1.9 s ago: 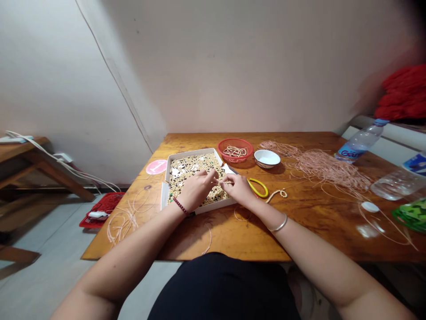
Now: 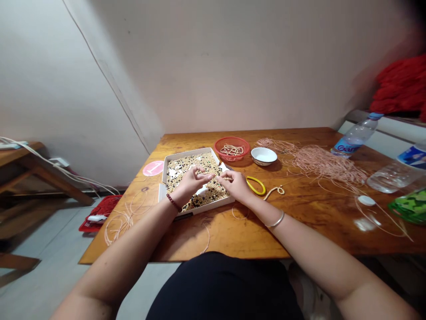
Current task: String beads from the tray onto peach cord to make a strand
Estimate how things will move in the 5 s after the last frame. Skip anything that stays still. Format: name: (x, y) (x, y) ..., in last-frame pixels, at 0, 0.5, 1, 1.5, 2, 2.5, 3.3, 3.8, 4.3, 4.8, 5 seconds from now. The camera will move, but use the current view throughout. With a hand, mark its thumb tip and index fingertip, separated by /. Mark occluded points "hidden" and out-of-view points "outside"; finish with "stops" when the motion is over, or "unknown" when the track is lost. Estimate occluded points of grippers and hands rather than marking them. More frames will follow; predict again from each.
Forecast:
left hand: (216, 176)/(205, 172) (216, 176)/(206, 173) (217, 176)/(206, 174) (218, 180)/(208, 177) (211, 169)/(212, 174) (214, 172)/(214, 173) (210, 167)/(208, 170) (214, 173)/(211, 170) (215, 175)/(214, 175) (217, 182)/(220, 181) (217, 182)/(220, 180)
right hand: (216, 178)/(218, 182) (216, 177)/(219, 182) (216, 177)/(219, 182) (217, 179)/(217, 182) (222, 175)/(223, 174) (222, 170)/(222, 173) (215, 180)/(213, 178) (214, 180)/(214, 182) (220, 173)/(216, 175) (229, 163)/(214, 166) (228, 164)/(213, 167)

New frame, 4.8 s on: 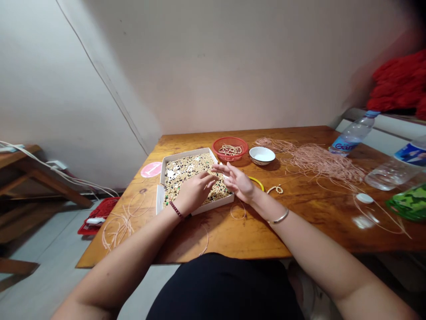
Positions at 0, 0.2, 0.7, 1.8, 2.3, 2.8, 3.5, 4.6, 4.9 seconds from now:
left hand: (215, 183)/(218, 181) (215, 182)/(218, 180) (214, 182)/(217, 181) (206, 178)/(211, 178) (204, 176)/(209, 175) (204, 166)/(205, 167) (203, 165)/(203, 168) (192, 160)/(191, 165) (193, 161)/(191, 164)
right hand: (227, 163)/(212, 166) (226, 164)/(211, 168) (226, 165)/(211, 169) (226, 163)/(231, 174) (217, 176)/(216, 180) (216, 176)/(216, 181) (215, 177)/(214, 182) (213, 179)/(212, 183) (211, 182)/(212, 186)

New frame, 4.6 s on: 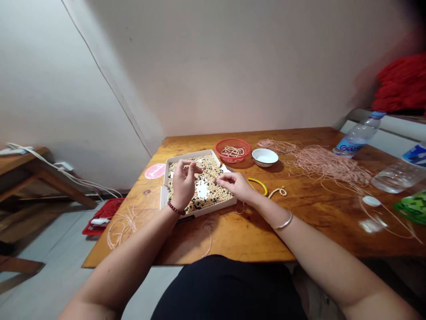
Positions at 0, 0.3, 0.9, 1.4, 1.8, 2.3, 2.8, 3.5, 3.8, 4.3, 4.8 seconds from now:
left hand: (196, 162)/(194, 167) (196, 163)/(195, 165) (199, 164)/(197, 170) (191, 163)/(192, 166) (193, 163)/(193, 167) (198, 166)/(197, 168) (210, 173)/(206, 175) (189, 160)/(188, 166) stops
right hand: (216, 181)/(215, 185) (215, 183)/(215, 187) (213, 185)/(214, 189) (213, 189)/(212, 192) (216, 187)/(215, 192) (218, 178)/(213, 186) (211, 188)/(208, 191) (218, 183)/(216, 189) (221, 181)/(220, 188) (222, 174)/(223, 187) (224, 173)/(226, 183)

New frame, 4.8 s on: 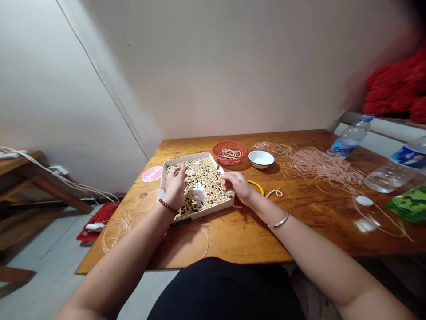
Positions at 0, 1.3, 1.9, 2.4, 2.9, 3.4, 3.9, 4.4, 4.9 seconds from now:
peach cord strung with beads: (268, 196) (255, 202) (255, 202) (263, 201) (265, 190) (262, 201) (264, 205) (252, 204) (253, 212)
left hand: (187, 163)/(187, 168) (214, 178)/(216, 180) (213, 179)/(215, 181) (215, 185)/(216, 185) (217, 189)/(220, 191) (212, 199)/(214, 200) (216, 195)/(216, 198) (219, 198)/(219, 200) (216, 192)/(213, 195)
right hand: (220, 175)/(223, 185) (319, 127)/(299, 129) (288, 183)/(287, 184) (329, 155)/(328, 155) (376, 132)/(375, 132) (337, 161)/(340, 162) (353, 139)/(360, 144) (422, 89)/outside outside

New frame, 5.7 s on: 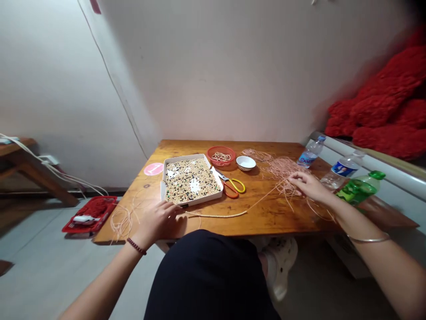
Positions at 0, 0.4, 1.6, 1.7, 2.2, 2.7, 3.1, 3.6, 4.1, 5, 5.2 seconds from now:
peach cord strung with beads: (218, 216) (213, 212) (210, 211) (211, 211) (211, 211) (211, 211) (212, 211) (211, 211) (213, 211) (216, 202) (217, 200)
scissors with yellow and orange handles: (228, 181) (228, 181) (283, 212) (288, 215) (273, 201) (270, 199) (265, 203) (260, 209) (269, 215) (280, 227) (279, 227)
right hand: (287, 181)/(290, 183) (270, 184)/(273, 179) unknown

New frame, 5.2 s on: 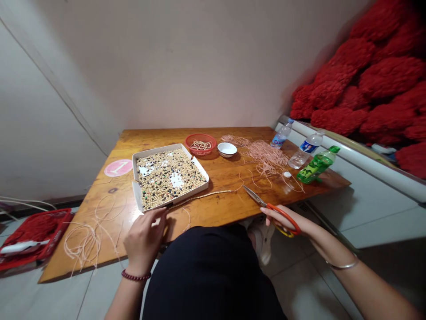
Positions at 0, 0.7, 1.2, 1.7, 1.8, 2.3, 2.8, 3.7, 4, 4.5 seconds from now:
peach cord strung with beads: (205, 195) (197, 198) (195, 198) stops
scissors with yellow and orange handles: (268, 209) (263, 209) (264, 210) (260, 210) (261, 209) (261, 211) (261, 211) (261, 192) (261, 187) (254, 181)
left hand: (169, 215)/(166, 210) (242, 191)/(239, 188) (236, 187)/(236, 188) (236, 189)/(236, 191) (236, 191)/(237, 192) (238, 194)/(240, 196) stops
right hand: (262, 209)/(269, 226) (258, 208)/(264, 226) (264, 205)/(264, 226) (259, 203)/(257, 226) stops

